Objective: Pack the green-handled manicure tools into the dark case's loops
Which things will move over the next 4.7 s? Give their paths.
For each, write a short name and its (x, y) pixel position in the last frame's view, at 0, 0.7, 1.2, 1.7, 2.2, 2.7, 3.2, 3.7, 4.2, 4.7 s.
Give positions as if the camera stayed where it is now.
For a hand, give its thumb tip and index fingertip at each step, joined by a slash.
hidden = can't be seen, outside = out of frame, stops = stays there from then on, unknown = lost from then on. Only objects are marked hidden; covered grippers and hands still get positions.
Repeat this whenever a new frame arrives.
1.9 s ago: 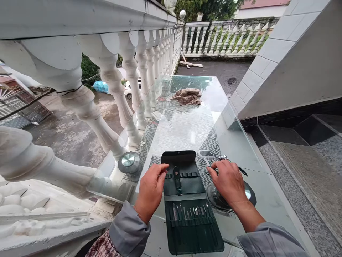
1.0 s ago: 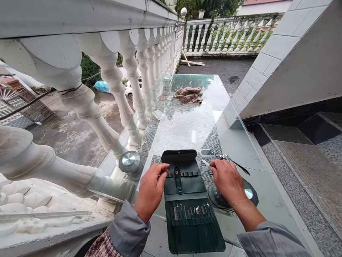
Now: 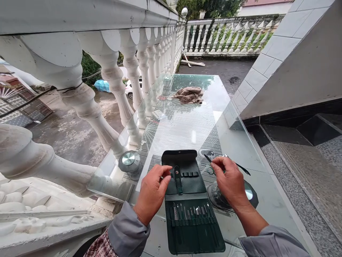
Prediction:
green-handled small scissors: (210, 161) (210, 164) (209, 166) (208, 169) (211, 178) (213, 181) (213, 176) (213, 176) (211, 176) hidden
left hand: (168, 177)/(173, 170) (179, 180)/(180, 186) (170, 174)/(170, 178) (167, 174)/(169, 179) (169, 175)/(171, 179) (169, 174)/(171, 179) (169, 174)/(170, 179) (163, 169)/(165, 171) (164, 164)/(166, 159) (165, 164)/(165, 159)
right hand: (213, 164)/(212, 165) (207, 175)/(205, 178) (210, 165)/(212, 167) (211, 173)/(213, 174) (220, 183)/(214, 186) (221, 183)/(218, 185) (213, 176)/(214, 178) (213, 178)/(213, 178) (213, 178)/(212, 178) (213, 178)/(213, 181)

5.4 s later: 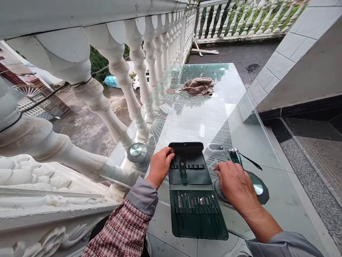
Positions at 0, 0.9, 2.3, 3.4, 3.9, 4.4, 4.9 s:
green-handled small scissors: hidden hidden (219, 176) (226, 208) (216, 206) (203, 204) (178, 183)
left hand: (173, 155)/(175, 153) (169, 154)/(172, 155) (173, 158)/(176, 158) (172, 160)/(176, 160) (173, 160)/(176, 161) (173, 161)/(176, 162) (170, 174)/(170, 171)
right hand: (218, 170)/(218, 173) (216, 170)/(216, 172) (227, 176)/(227, 179) (227, 240)/(223, 213) unknown

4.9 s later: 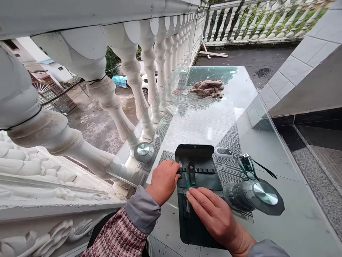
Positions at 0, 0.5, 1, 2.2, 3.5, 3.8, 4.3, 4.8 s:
green-handled small scissors: (188, 185) (186, 182) (182, 178) (181, 182) (184, 177) (184, 176) stops
left hand: (178, 176)/(178, 172) (178, 176)/(179, 171) (179, 176)/(178, 172) (179, 177)/(178, 174) (177, 175)/(179, 173) (178, 175)/(178, 171) (181, 179)/(179, 174) (185, 184)/(181, 176)
right hand: (200, 208)/(186, 197) (192, 198)/(184, 193) (185, 187)/(183, 180) (189, 183)/(187, 182) (188, 184)/(189, 182) (191, 186)/(190, 179) (228, 184)/(229, 174) (245, 190)/(244, 180)

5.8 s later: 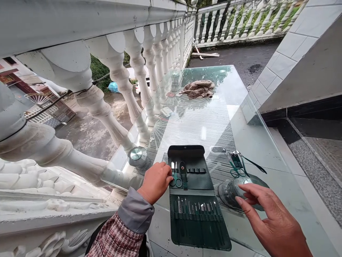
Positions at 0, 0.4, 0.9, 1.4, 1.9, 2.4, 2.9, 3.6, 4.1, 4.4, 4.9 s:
green-handled small scissors: (176, 176) (176, 178) (175, 177) (176, 164) stops
green-handled cuticle nipper: (248, 162) (248, 162) (248, 162) (248, 162) (246, 161) (254, 161) (238, 180) stops
dark green nail clipper: (238, 160) (238, 160) (238, 160) (238, 160) (238, 160) (238, 160) (238, 160) (240, 157) (248, 160) (248, 161) (246, 163)
left hand: (171, 177)/(169, 178) (171, 176)/(169, 179) (171, 178)/(171, 176) (180, 174)/(177, 176) (182, 170)/(181, 174) (189, 171)/(187, 175) (187, 171)/(186, 175) (182, 171)/(181, 175) stops
right hand: (241, 199)/(239, 188) (235, 199)/(233, 187) (235, 200)/(232, 188) (281, 170)/(280, 166) (255, 162)/(256, 165) (263, 165)/(263, 170) (244, 183)/(246, 189) (240, 156)/(233, 152) (249, 162)/(243, 155) (238, 163)/(236, 164) (238, 172)/(238, 176)

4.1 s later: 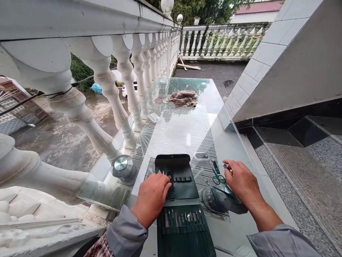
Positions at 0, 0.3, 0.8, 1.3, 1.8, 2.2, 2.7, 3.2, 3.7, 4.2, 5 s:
green-handled small scissors: (217, 176) (217, 176) (215, 178) (216, 179) (196, 193) (193, 194) (190, 202) (183, 200) (181, 199) stops
left hand: (167, 183)/(167, 186) (168, 183)/(167, 187) (169, 184)/(168, 187) (168, 184)/(167, 187) (167, 187)/(166, 188) (168, 191)/(166, 189) (168, 193)/(166, 190) stops
right hand: (228, 169)/(223, 162) (220, 170)/(218, 172) (220, 179)/(220, 183) (224, 181)/(222, 185) (202, 193)/(204, 201) (200, 203)/(197, 200) (198, 207)/(202, 215) (192, 207)/(195, 214) (187, 206)/(189, 213) (188, 203)/(188, 209) (185, 205)/(189, 213)

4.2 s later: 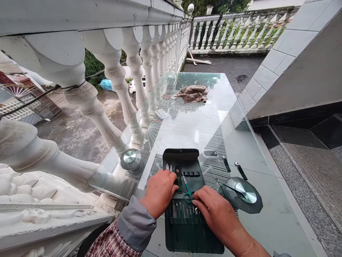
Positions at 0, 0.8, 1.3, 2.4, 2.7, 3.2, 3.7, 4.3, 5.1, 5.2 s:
green-handled small scissors: (188, 191) (188, 192) (187, 184) (185, 183) (188, 182) stops
dark green nail clipper: (226, 163) (226, 163) (226, 163) (226, 163) (226, 163) (226, 163) (224, 169) (225, 174) (257, 179) (253, 178)
left hand: (175, 187)/(173, 183) (175, 187)/(173, 183) (175, 187)/(174, 182) (176, 186)/(173, 183) (176, 185)/(173, 182) (176, 182)/(175, 181) (183, 189)/(181, 186) (190, 196)/(187, 196) stops
right hand: (196, 198)/(196, 204) (193, 199)/(197, 207) (192, 194)/(194, 202) (189, 192)/(193, 200) (215, 180)/(214, 178) (223, 165)/(221, 159) (224, 171)/(220, 165) (224, 172)/(224, 164) (271, 176)/(270, 177) (262, 178)/(261, 177)

